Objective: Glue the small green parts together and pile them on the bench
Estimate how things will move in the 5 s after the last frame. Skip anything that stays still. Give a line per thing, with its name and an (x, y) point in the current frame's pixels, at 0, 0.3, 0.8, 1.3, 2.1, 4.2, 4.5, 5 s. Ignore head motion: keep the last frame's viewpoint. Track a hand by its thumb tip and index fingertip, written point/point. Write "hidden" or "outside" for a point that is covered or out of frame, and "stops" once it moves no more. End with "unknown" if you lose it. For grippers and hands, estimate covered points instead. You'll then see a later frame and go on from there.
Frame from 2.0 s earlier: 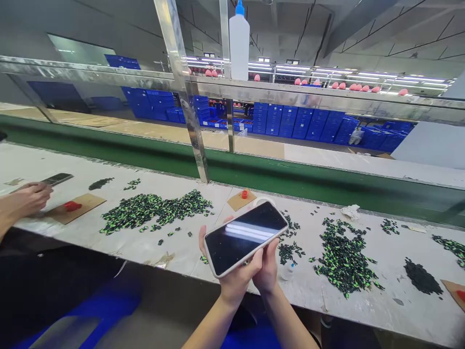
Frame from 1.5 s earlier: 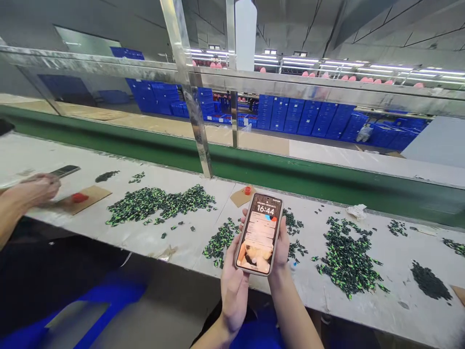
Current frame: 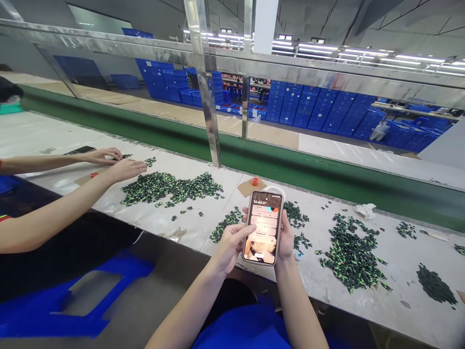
smartphone in a pale case: (262, 228) (263, 228) (263, 231) (266, 235) (286, 244) (331, 60) stops
small glue bottle with blue tip: (299, 261) (299, 261) (299, 261) (299, 261) (299, 261) (299, 261) (301, 271) (300, 264)
left hand: (258, 227)/(259, 233) (257, 227)/(259, 234) (256, 230)/(259, 236) (259, 229)/(264, 232) (286, 236)/(288, 239) unknown
right hand: (279, 206)/(253, 201) (280, 207)/(254, 202) (280, 209)/(255, 203) (283, 213)/(259, 207) (315, 232)/(292, 225) unknown

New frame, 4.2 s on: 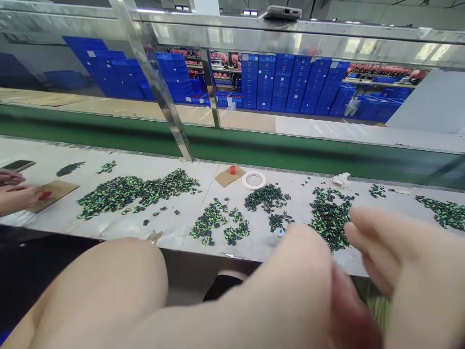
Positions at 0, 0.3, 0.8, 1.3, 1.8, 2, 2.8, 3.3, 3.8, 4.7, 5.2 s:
small glue bottle with blue tip: (279, 237) (282, 241) (286, 236) (295, 248) (300, 254) (298, 261) (289, 255) (289, 254) (289, 252) (284, 233) (276, 235)

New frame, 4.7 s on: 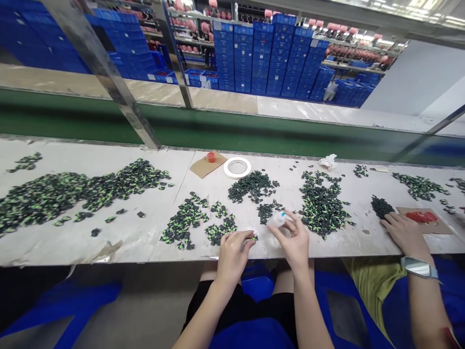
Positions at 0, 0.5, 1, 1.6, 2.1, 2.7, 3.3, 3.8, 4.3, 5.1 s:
small glue bottle with blue tip: (277, 222) (268, 226) (268, 226) (268, 226) (268, 226) (268, 226) (268, 226) (268, 226) (272, 228) (281, 237)
small green and black part: (254, 238) (256, 240) (255, 241) (262, 245) (261, 248) (263, 253) (261, 261) hidden hidden hidden
left hand: (251, 237)/(255, 234) (251, 238)/(256, 240) (250, 242)/(254, 241) (257, 246)/(263, 242) (261, 251)/(264, 248) (260, 255)/(264, 253) (261, 263)/(262, 260) (225, 219)/(230, 219) (229, 222)/(241, 221) (248, 237)/(252, 234)
right hand: (269, 225)/(282, 212) (282, 221)/(282, 219) (276, 216)/(273, 218) (269, 245)/(265, 245) (265, 250)/(263, 252) (266, 257)/(271, 242) (266, 264)/(263, 263) (296, 231)/(308, 219) (266, 233)/(271, 225) (283, 232)/(282, 240)

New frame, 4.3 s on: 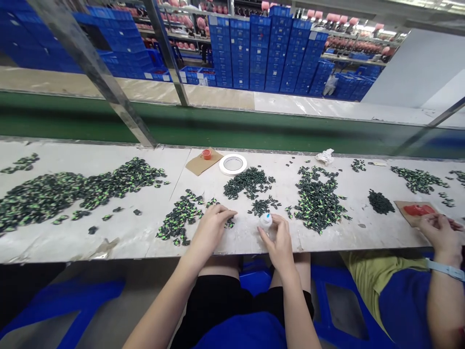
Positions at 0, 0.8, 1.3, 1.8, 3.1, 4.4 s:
small glue bottle with blue tip: (266, 222) (275, 231) (273, 230) (273, 231) (279, 219) (279, 219)
left hand: (224, 217)/(237, 216) (244, 232)/(247, 229) (244, 233)/(247, 232) (245, 232)/(247, 232) (245, 214)/(253, 216) (248, 236)/(254, 237)
right hand: (261, 228)/(267, 220) (278, 227)/(277, 235) (274, 226)/(274, 235) (275, 226)/(275, 237) (271, 237)/(280, 231) (257, 237)/(256, 238)

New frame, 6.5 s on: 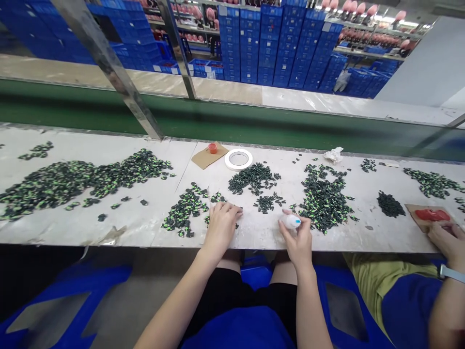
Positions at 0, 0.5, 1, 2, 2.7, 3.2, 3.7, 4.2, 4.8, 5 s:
small glue bottle with blue tip: (290, 222) (295, 231) (282, 229) (282, 229) (289, 222) (279, 214) stops
small green and black part: hidden (255, 226) (257, 225) (257, 225) (255, 226) (255, 226) (255, 227) (262, 232) (263, 237) (264, 239)
left hand: (240, 213)/(244, 217) (254, 228)/(257, 226) (254, 226)/(256, 227) (253, 226)/(255, 227) (255, 203)/(259, 206) (253, 217)/(259, 220) (256, 229)/(260, 224) (253, 231)/(260, 232) (260, 239)/(264, 236) (261, 240)/(264, 238)
right hand: (280, 222)/(288, 217) (291, 228)/(290, 228) (279, 223)/(279, 232) (279, 222)/(281, 235) (279, 220)/(292, 216) (271, 220)/(290, 214) (272, 233)/(270, 235) (267, 235)/(266, 233) (265, 240)/(266, 237) (266, 244)/(270, 232)

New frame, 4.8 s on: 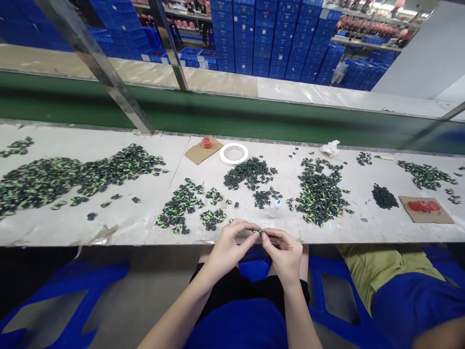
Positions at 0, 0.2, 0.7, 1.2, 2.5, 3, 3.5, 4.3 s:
small glue bottle with blue tip: (275, 208) (275, 208) (275, 208) (275, 208) (278, 226) (276, 224) (276, 226) (281, 209)
left hand: (256, 234)/(261, 231) (258, 235)/(261, 233) (257, 240)/(260, 240) (237, 207)/(239, 204) (246, 223)/(248, 214) (246, 223)/(249, 216) (246, 223)/(249, 217) (257, 203)/(258, 203)
right hand: (262, 235)/(262, 232) (263, 238)/(266, 226) (261, 240)/(263, 230) (303, 213)/(313, 202) (364, 189)/(332, 191) (274, 221)/(277, 235) (274, 219)/(279, 235) (271, 215)/(291, 206)

